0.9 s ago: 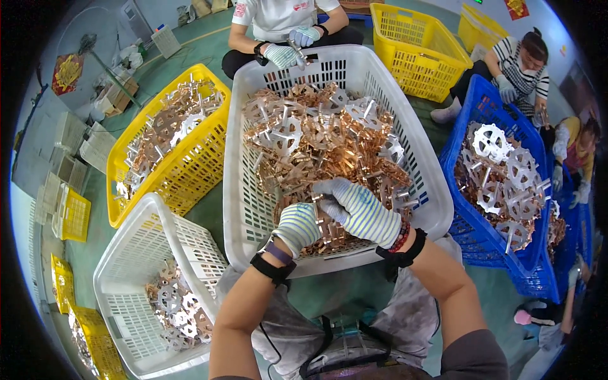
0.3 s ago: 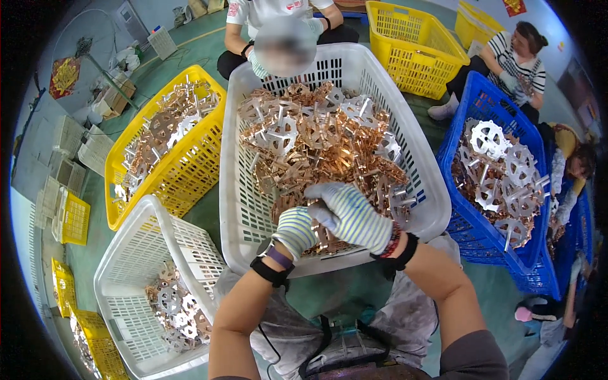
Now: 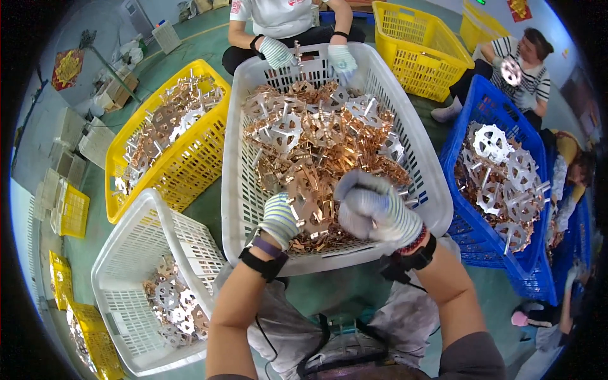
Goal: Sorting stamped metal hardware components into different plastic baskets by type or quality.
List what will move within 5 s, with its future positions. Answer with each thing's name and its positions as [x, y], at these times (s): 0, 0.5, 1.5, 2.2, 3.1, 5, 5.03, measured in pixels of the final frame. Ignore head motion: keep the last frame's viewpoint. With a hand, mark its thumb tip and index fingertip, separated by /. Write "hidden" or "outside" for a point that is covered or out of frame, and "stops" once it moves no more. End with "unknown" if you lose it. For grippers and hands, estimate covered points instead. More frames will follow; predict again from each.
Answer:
stamped copper-and-silver metal plate with pins: [312, 204] [315, 217] [315, 198] [318, 233] [299, 198] [135, 257] [137, 272]
left hand: [320, 224]/[314, 199] [317, 214]/[310, 207] [313, 212]/[304, 213] [319, 226]/[321, 215] [291, 212]/[289, 208] [145, 216]/[148, 200] [146, 214]/[150, 199]
right hand: [348, 193]/[338, 193] [320, 214]/[311, 209] [321, 218]/[313, 209] [319, 213]/[310, 199] [335, 200]/[336, 184] [333, 203]/[331, 196] [333, 201]/[331, 195]

